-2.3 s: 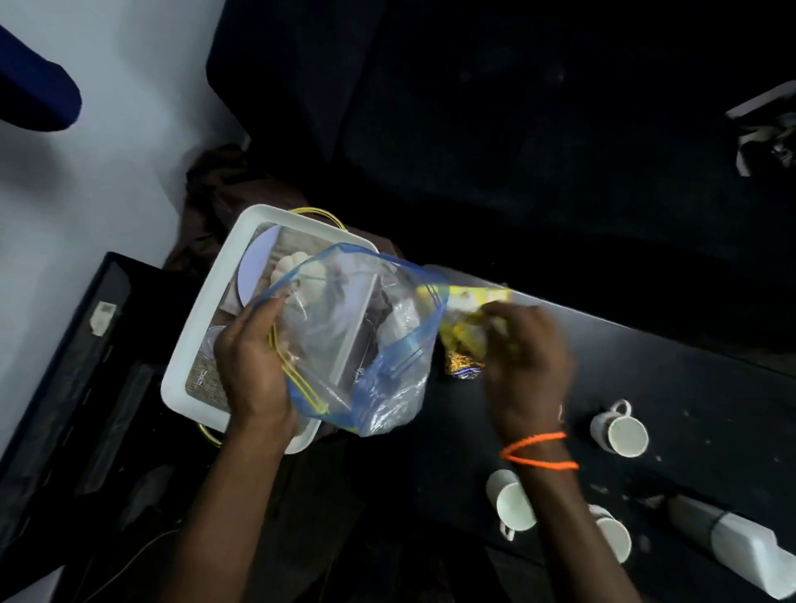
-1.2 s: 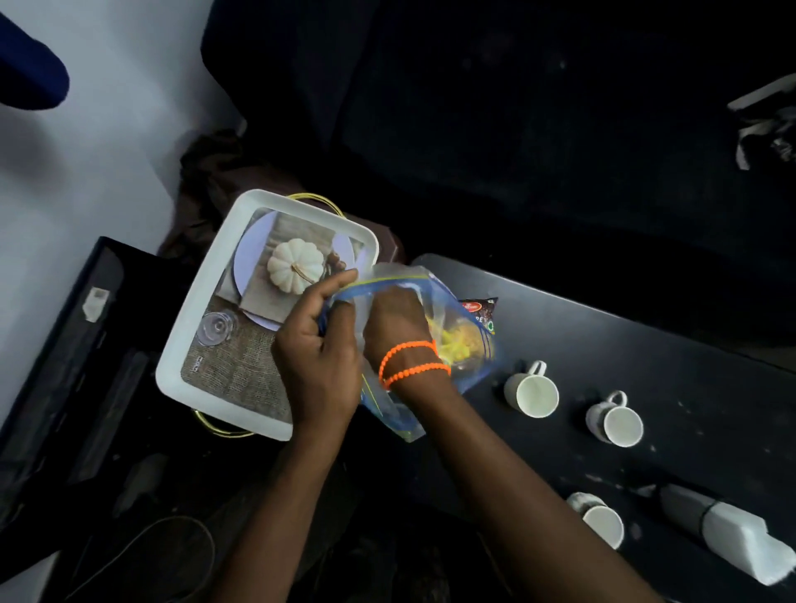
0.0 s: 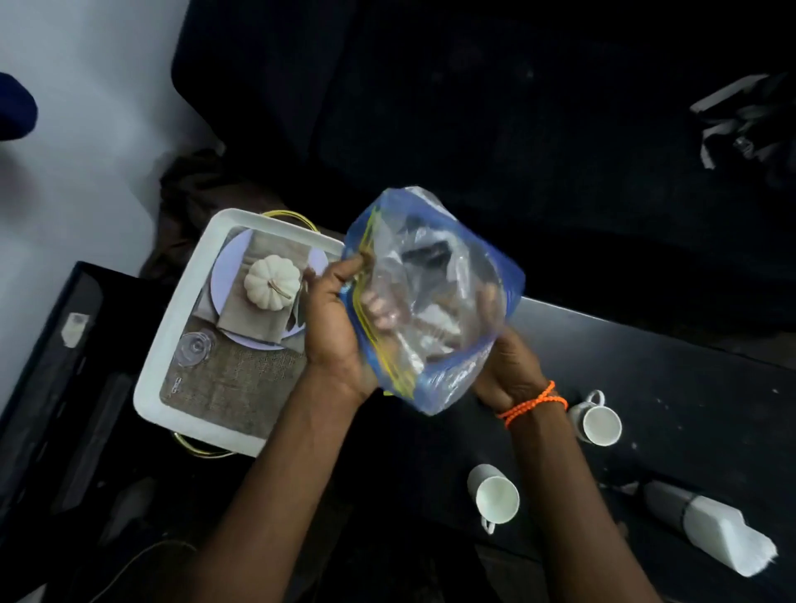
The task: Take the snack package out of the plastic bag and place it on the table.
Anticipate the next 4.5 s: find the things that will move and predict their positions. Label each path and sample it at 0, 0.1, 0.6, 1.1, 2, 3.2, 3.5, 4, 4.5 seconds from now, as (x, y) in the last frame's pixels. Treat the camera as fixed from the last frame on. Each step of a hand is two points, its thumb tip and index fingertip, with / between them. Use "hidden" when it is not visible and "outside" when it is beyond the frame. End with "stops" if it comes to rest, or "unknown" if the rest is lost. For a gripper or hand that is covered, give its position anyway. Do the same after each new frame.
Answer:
clear plastic zip bag with blue rim: (429, 298) (439, 301) (509, 347) (761, 345) outside hidden hidden hidden hidden
green snack packet with white back: hidden hidden hidden (445, 334) (445, 334) (445, 334) (448, 335) (502, 308) (564, 340)
left hand: (371, 263)/(384, 266) (417, 275)/(440, 275) (504, 302)/(515, 282) (747, 357)/(752, 359) outside (575, 322)/(585, 312) (426, 309)/(430, 329) (459, 292)/(461, 309) (554, 310)/(550, 312)
right hand: (460, 294)/(427, 285) (445, 299)/(414, 288) (522, 334)/(523, 337) (729, 376)/(769, 328) outside (689, 349)/(709, 333) (479, 335)/(494, 330) (496, 330)/(515, 314) (559, 376)/(569, 345)

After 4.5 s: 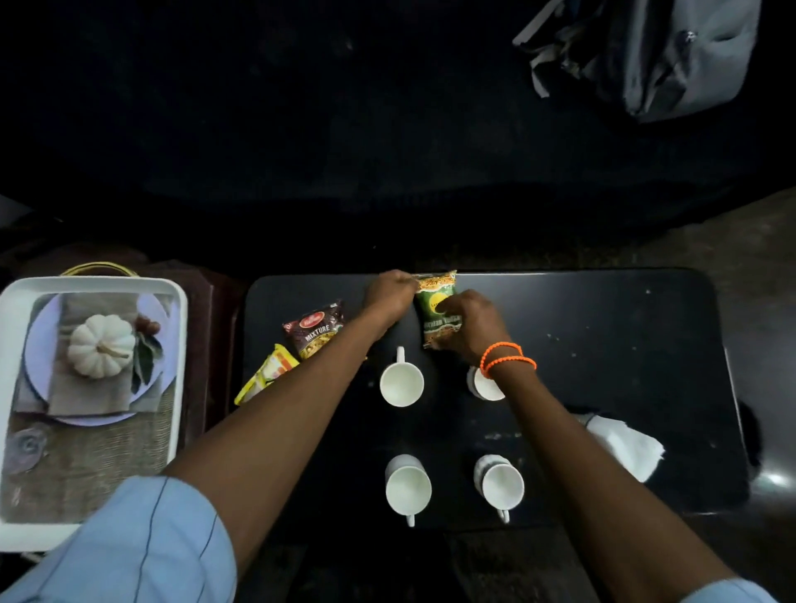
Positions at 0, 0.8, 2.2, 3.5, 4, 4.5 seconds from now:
yellow snack packet: (267, 374) (267, 374) (267, 374) (284, 355) (355, 279) (534, 250)
brown Mixture snack packet: (316, 331) (316, 331) (347, 306) stops
left hand: (416, 283)/(418, 285) (408, 289)/(401, 260) (347, 329)/(342, 277) (292, 369)/(293, 355) (368, 302)/(354, 280) (424, 286)/(421, 252)
right hand: (439, 347)/(444, 312) (446, 305)/(450, 271) (365, 322)/(355, 282) (301, 360)/(302, 343) (373, 294)/(377, 278) (541, 286)/(546, 270)

